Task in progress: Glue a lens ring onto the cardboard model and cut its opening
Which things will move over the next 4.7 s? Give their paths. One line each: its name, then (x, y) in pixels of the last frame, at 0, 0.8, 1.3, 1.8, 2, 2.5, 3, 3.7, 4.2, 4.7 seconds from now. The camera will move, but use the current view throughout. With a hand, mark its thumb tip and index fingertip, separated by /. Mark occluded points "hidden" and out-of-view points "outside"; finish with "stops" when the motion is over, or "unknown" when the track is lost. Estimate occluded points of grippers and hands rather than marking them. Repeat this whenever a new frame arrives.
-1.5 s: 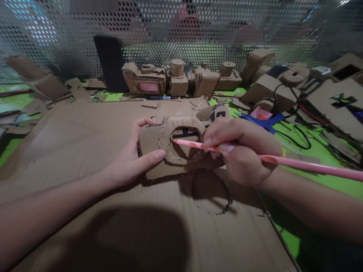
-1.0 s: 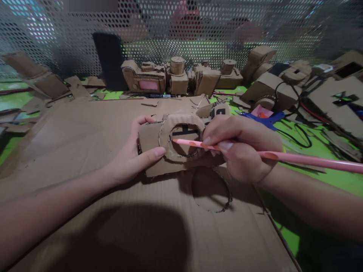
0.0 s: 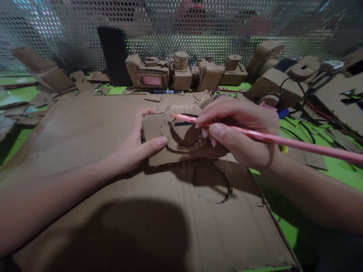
long pink pencil: (262, 136) (268, 142) (271, 136) (274, 139) (275, 133) (285, 145) (279, 153) (288, 151) (293, 152) (299, 147)
right hand: (207, 125)/(193, 128) (199, 139)/(194, 147) (202, 136)/(193, 142) (202, 141)/(196, 147) (207, 134)/(201, 144) (212, 129)/(203, 136) (206, 130)/(199, 137) (217, 128)/(213, 138) (219, 128)/(216, 138) (220, 125)/(219, 136)

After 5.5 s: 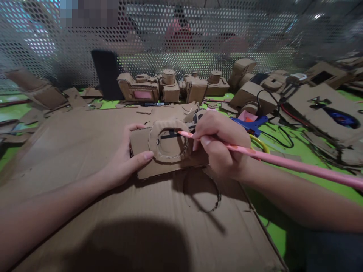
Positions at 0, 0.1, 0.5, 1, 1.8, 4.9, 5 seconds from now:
cardboard camera model with lens ring: (171, 147) (171, 147) (171, 148) (171, 148) (171, 148) (117, 97) (116, 98)
left hand: (152, 153)/(145, 130) (152, 154)/(144, 130) (152, 154)/(146, 130) (153, 154)/(145, 130) (152, 154)/(145, 130) (81, 102)/(103, 97) (82, 103)/(102, 97)
right hand: (201, 137)/(198, 146) (203, 138)/(202, 149) (204, 138)/(202, 150) (205, 138)/(204, 150) (205, 143)/(207, 155) (228, 113)/(221, 114) (224, 120)/(219, 123)

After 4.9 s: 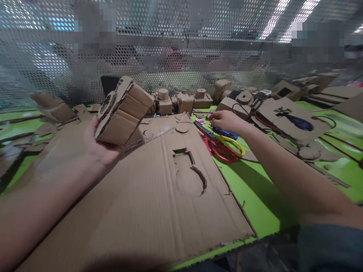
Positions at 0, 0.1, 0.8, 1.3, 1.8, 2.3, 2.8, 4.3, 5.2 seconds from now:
cardboard camera model with lens ring: (123, 112) (123, 113) (141, 117) (151, 126) (162, 140) (165, 143) (173, 155) stops
knife with red wrapped handle: hidden hidden hidden (207, 158) (217, 118) (209, 132) (205, 123) (192, 140) (187, 128)
left hand: (96, 117)/(112, 112) (97, 117)/(112, 112) (119, 118)/(129, 116) (130, 127)/(135, 124) (149, 139)/(144, 133) (151, 143)/(146, 132) (156, 150)/(152, 139) (155, 153)/(153, 138) (156, 152)/(152, 144)
right hand: (211, 122)/(207, 123) (209, 127)/(206, 130) (199, 144)/(199, 151) (206, 151)/(204, 149) (215, 121)/(215, 115) (202, 134)/(215, 140) (200, 114)/(189, 129) (175, 134)/(178, 141) (174, 126)/(174, 135)

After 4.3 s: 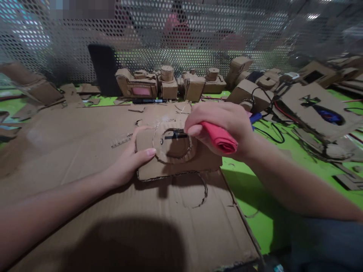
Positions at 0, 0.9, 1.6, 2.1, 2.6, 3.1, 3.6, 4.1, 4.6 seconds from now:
knife with red wrapped handle: (211, 134) (203, 117) (201, 120) (199, 120) (201, 118) (195, 121) (200, 120) (202, 118) (202, 115)
left hand: (156, 148)/(154, 128) (157, 146)/(152, 134) (157, 146)/(153, 134) (155, 145)/(155, 132) (156, 145)/(153, 132) (156, 147)/(153, 135) stops
right hand: (187, 125)/(188, 135) (186, 112)/(183, 125) (188, 114)/(186, 127) (187, 114)/(179, 125) (188, 111)/(185, 126) (182, 115)/(182, 128) (188, 112)/(184, 126) (189, 110)/(185, 128) (190, 106)/(192, 127)

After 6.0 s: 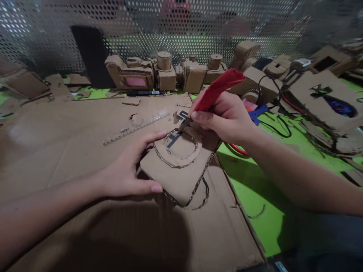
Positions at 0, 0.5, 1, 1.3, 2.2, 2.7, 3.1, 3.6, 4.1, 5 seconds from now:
knife with red wrapped handle: (209, 97) (204, 105) (209, 101) (198, 110) (199, 112) (218, 101) (214, 103) (202, 109) (196, 100) (181, 107)
left hand: (162, 187)/(168, 133) (162, 187)/(167, 134) (162, 187)/(168, 134) (163, 189)/(169, 134) (164, 189)/(171, 133) (163, 192)/(169, 133) (162, 193)/(169, 134) (159, 206)/(166, 137) (171, 212)/(156, 120) (164, 171)/(169, 119)
right hand: (187, 114)/(193, 116) (186, 120)/(190, 127) (190, 115)/(196, 124) (185, 123)/(188, 130) (187, 124)/(190, 132) (197, 117)/(201, 123) (197, 117)/(200, 126) (185, 121)/(185, 129) (178, 119)/(184, 125) (170, 130)/(171, 132)

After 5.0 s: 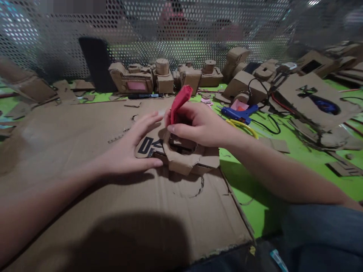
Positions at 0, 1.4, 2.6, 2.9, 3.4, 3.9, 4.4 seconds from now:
knife with red wrapped handle: (176, 107) (189, 106) (201, 99) (200, 100) (189, 108) (189, 109) (191, 105)
left hand: (163, 163)/(167, 118) (159, 160)/(167, 135) stops
right hand: (168, 127)/(168, 129) (175, 119)/(179, 122) (179, 116)/(188, 119) (178, 118)/(187, 121) (176, 121)/(181, 124) stops

